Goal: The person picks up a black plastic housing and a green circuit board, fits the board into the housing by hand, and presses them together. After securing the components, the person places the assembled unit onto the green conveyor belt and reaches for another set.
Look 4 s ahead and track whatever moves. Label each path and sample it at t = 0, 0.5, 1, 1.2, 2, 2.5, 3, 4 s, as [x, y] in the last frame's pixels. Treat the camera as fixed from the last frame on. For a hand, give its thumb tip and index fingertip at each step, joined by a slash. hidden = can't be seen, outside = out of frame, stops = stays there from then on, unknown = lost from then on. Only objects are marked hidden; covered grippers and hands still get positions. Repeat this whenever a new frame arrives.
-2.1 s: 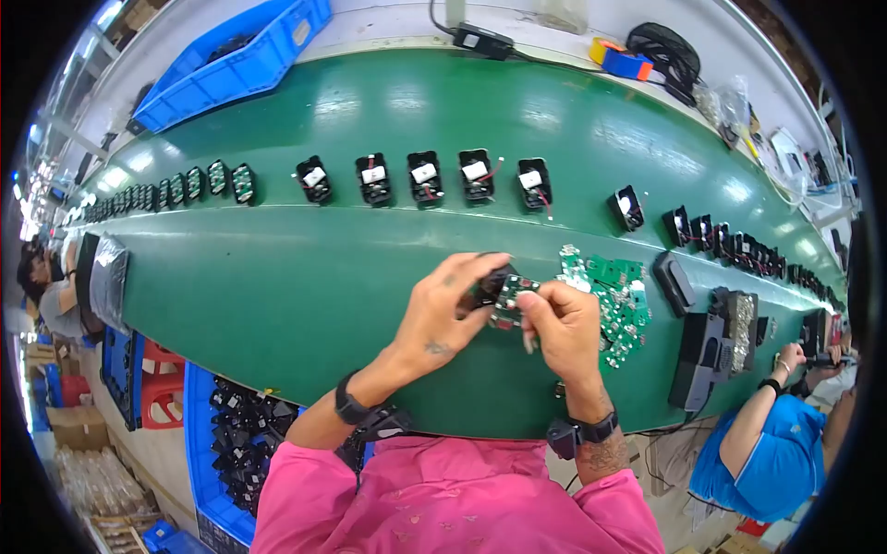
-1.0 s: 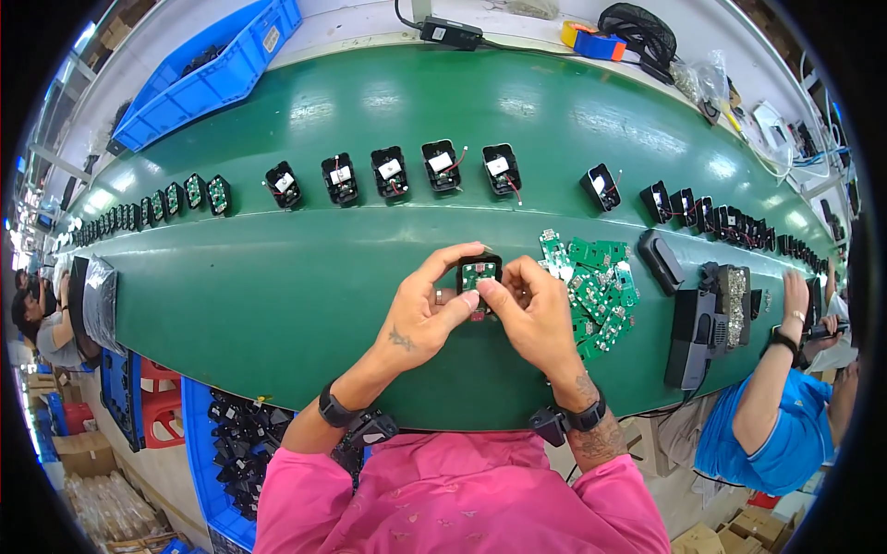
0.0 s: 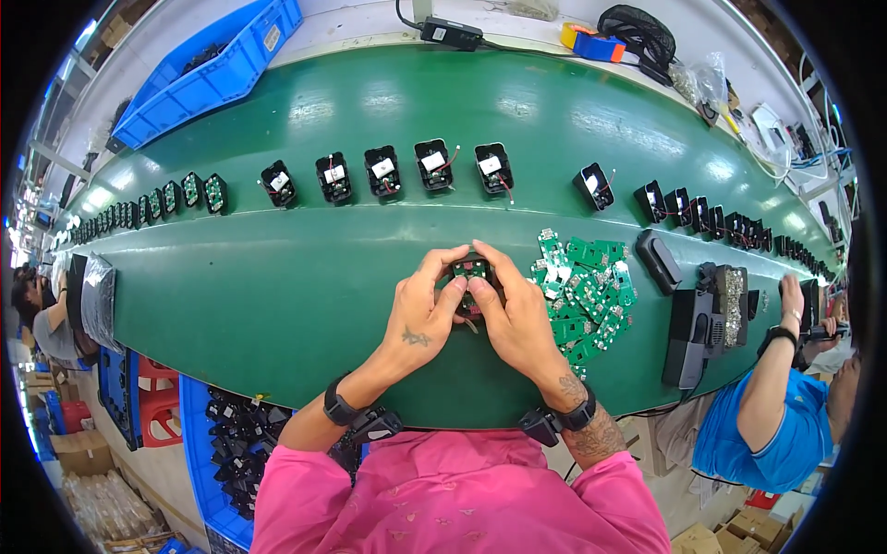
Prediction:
black plastic housing: [470, 283] [469, 273] [484, 296] [476, 290] [347, 226] [237, 190] stops
green circuit board: [470, 283] hidden hidden hidden hidden [238, 188] stops
black plastic housing: [277, 184] [277, 184] [277, 184] [277, 184] [277, 184] [277, 184] [304, 195] [490, 280]
green circuit board: hidden hidden hidden hidden hidden hidden [575, 247] [490, 287]
left hand: [461, 280]/[464, 251] [460, 287]/[461, 258] [462, 307]/[478, 271] [464, 312]/[476, 268] [340, 234]/[330, 208] [229, 184]/[219, 158] [317, 226]/[298, 181] [487, 309]/[487, 254]
right hand: [479, 280]/[478, 247] [473, 291]/[478, 244] [484, 312]/[484, 250] [486, 315]/[480, 249] [500, 308]/[504, 262] [565, 257]/[580, 237] [578, 250]/[576, 241] [497, 297]/[503, 267]

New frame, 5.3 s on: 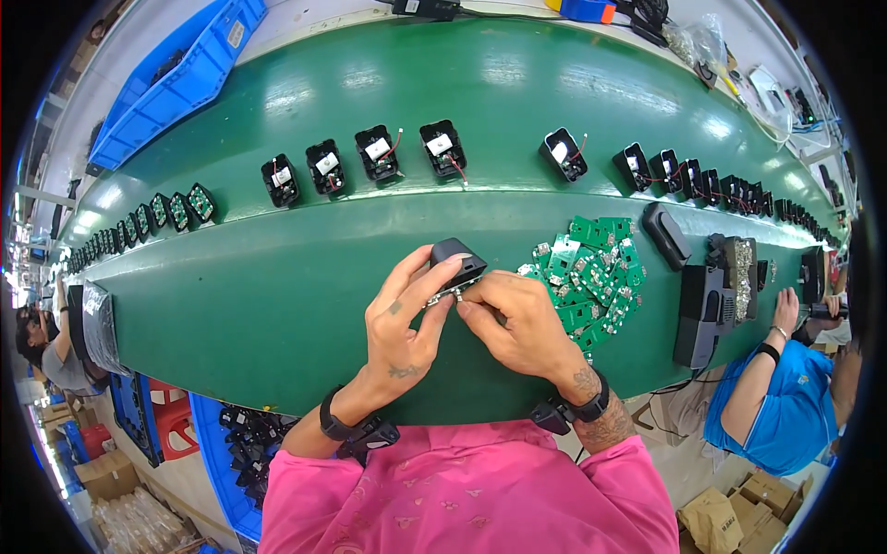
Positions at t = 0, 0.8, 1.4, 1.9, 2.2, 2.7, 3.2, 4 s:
black plastic housing: [456, 266] [461, 270] [471, 264] [477, 270] [473, 265] [476, 276] [479, 287] [470, 294]
green circuit board: [450, 292] [475, 282] [478, 284] [476, 310] [484, 288] [478, 290] [474, 292] [469, 296]
left hand: [446, 300]/[455, 259] [449, 297]/[469, 261] [467, 305]/[459, 241] [464, 302]/[465, 253] [454, 287]/[452, 244] [465, 279]/[456, 258] [481, 296]/[472, 241] [458, 262]/[461, 261]
right hand: [464, 308]/[470, 305] [467, 303]/[477, 304] [495, 283]/[502, 276] [483, 299]/[491, 307] [494, 284]/[503, 292] [486, 283]/[498, 272] [479, 321]/[476, 286] [473, 329]/[468, 291]

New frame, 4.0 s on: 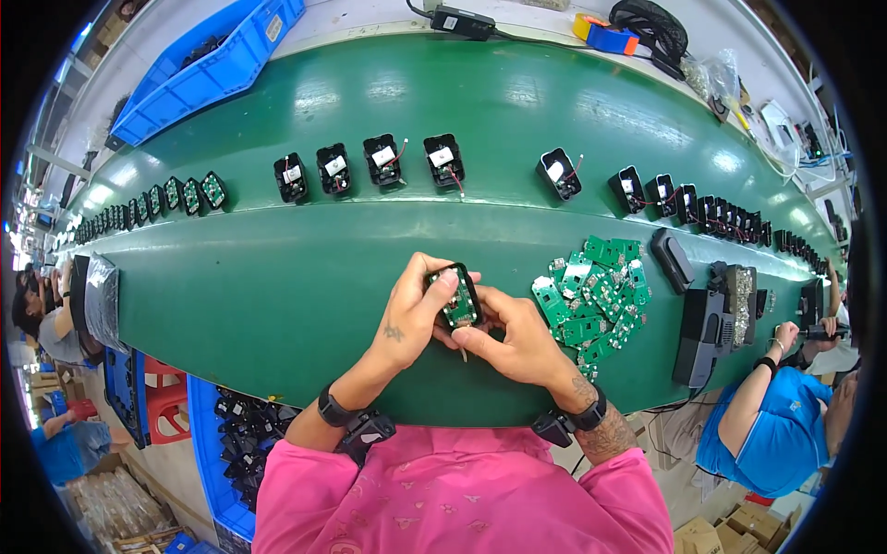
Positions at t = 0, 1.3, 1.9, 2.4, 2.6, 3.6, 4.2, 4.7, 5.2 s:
black plastic housing: [456, 296] [373, 239] [265, 179] [256, 179] stops
green circuit board: [455, 298] [369, 234] [263, 178] [255, 177] stops
black plastic housing: [291, 179] [291, 179] [291, 179] [303, 173] [409, 245] [469, 262] [481, 264] [483, 269] [504, 271]
green circuit board: hidden hidden hidden [523, 272] [466, 298] [494, 276] [477, 280] [478, 280] [487, 286]
left hand: [449, 267]/[453, 268] [366, 250]/[371, 229] [251, 171]/[241, 168] [333, 188]/[294, 150] [426, 274]/[406, 198] [479, 287]/[482, 283] [483, 289]/[482, 234] [493, 291]/[485, 245] [498, 292]/[495, 245]
right hand: [460, 335]/[458, 298] [381, 259]/[392, 219] [567, 316]/[577, 296] [545, 271]/[537, 274] [487, 290]/[465, 301] [510, 262]/[497, 264] [498, 281]/[497, 262] [506, 278]/[503, 263] [507, 280]/[505, 267]

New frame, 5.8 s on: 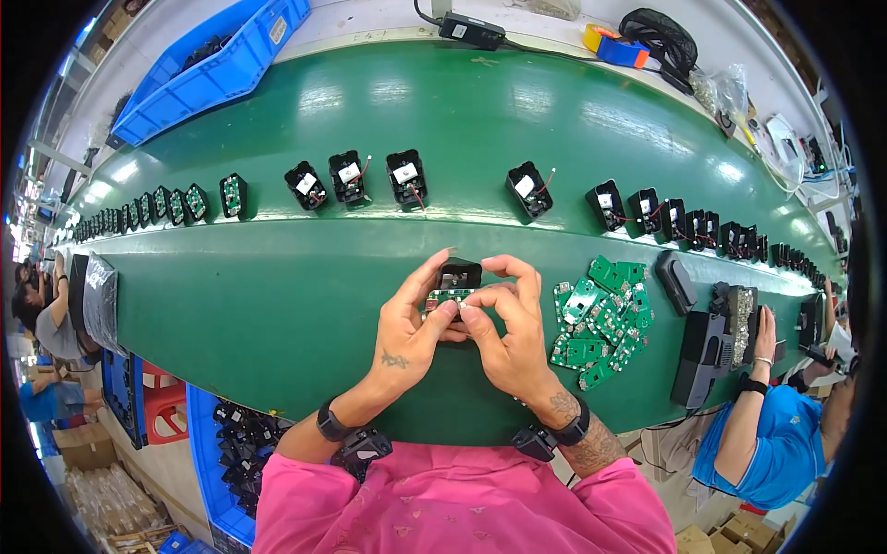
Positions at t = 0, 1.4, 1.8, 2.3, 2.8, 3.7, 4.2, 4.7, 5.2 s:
black plastic housing: [459, 283] [458, 263] [469, 264] [496, 283] [493, 280] [491, 293] [498, 301] [263, 197] [277, 186]
green circuit board: [449, 299] [450, 289] [461, 293] [492, 314] [495, 294] [492, 298] [498, 303] [262, 195] [276, 184]
green circuit board: [531, 399] [531, 399] [531, 399] [531, 399] [531, 399] [531, 399] [531, 399] [531, 399] [566, 383]
left hand: [452, 303]/[444, 252] [464, 294]/[440, 232] [470, 299]/[448, 230] [486, 305]/[488, 259] [471, 299]/[475, 249] [481, 289]/[479, 263] [487, 295]/[486, 267] [260, 191]/[257, 178] [324, 198]/[305, 153]
right hand: [466, 311]/[470, 305] [480, 275]/[488, 265] [483, 292]/[481, 300] [501, 298]/[510, 312] [501, 291]/[511, 305] [501, 293]/[498, 256] [499, 299]/[495, 267] [573, 381]/[585, 360] [568, 393]/[582, 378]

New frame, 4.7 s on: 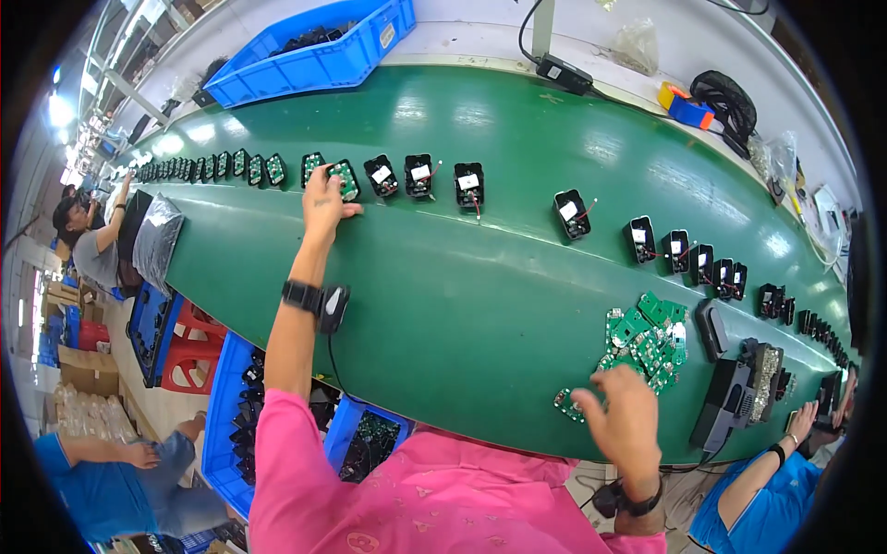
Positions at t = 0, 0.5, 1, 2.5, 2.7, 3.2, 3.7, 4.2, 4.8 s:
black plastic housing: [381, 176] [388, 176] [538, 274] [548, 294] [552, 299] [557, 302] [560, 302] [571, 309] [568, 297]
green circuit board: [570, 404] [575, 400] [574, 310] [548, 329] [552, 331] [556, 325] [565, 313] stops
left hand: [340, 176]/[338, 165] [395, 195]/[386, 152] [527, 296]/[542, 280] [527, 314]/[548, 304] [530, 317]/[553, 308] [535, 322]/[554, 313] [549, 331]/[562, 289] [552, 324]/[559, 281] [545, 314]/[548, 271]
right hand: [581, 399]/[596, 381] [575, 412]/[591, 400] [582, 315]/[581, 303] [558, 327]/[550, 301] [559, 332]/[548, 314] [570, 319]/[565, 313] [571, 316]/[574, 300] [568, 321]/[573, 306] [567, 324]/[569, 321]

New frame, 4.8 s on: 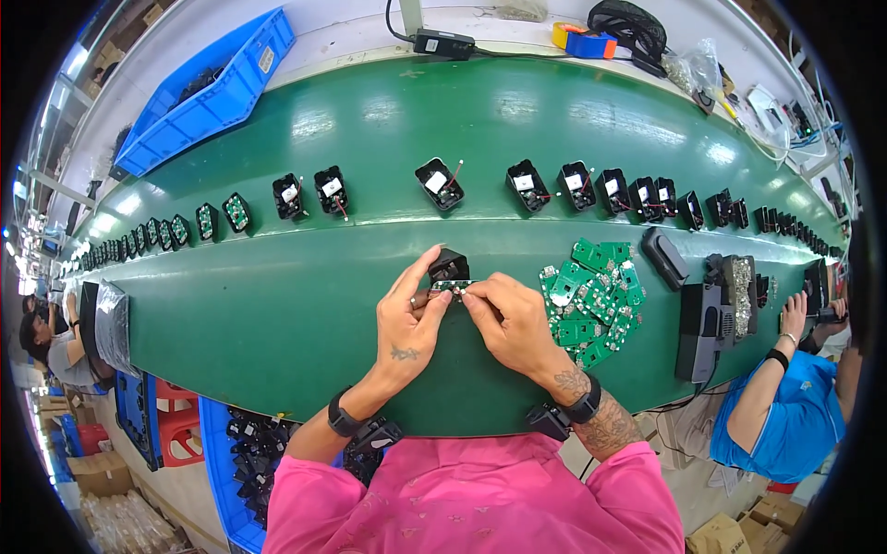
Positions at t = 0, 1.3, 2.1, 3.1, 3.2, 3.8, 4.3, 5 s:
black plastic housing: [448, 271] [466, 276] [474, 273] [478, 285] [479, 285] [484, 292] [442, 267] hidden
green circuit board: [452, 288] [465, 297] [469, 292] [480, 291] [479, 291] [484, 292] [445, 267] hidden
left hand: [445, 294]/[435, 247] [459, 305]/[471, 265] [476, 311]/[476, 255] [467, 295]/[472, 253] [472, 290]/[473, 258] [475, 285]/[477, 264] [431, 263]/[432, 242] [280, 209]/[273, 158]
right hand: [470, 298]/[472, 294] [476, 307]/[481, 305] [484, 295]/[487, 307] [493, 290]/[504, 303] [490, 289]/[498, 287] [493, 294]/[487, 253] [494, 306]/[493, 260] [587, 260]/[594, 252]

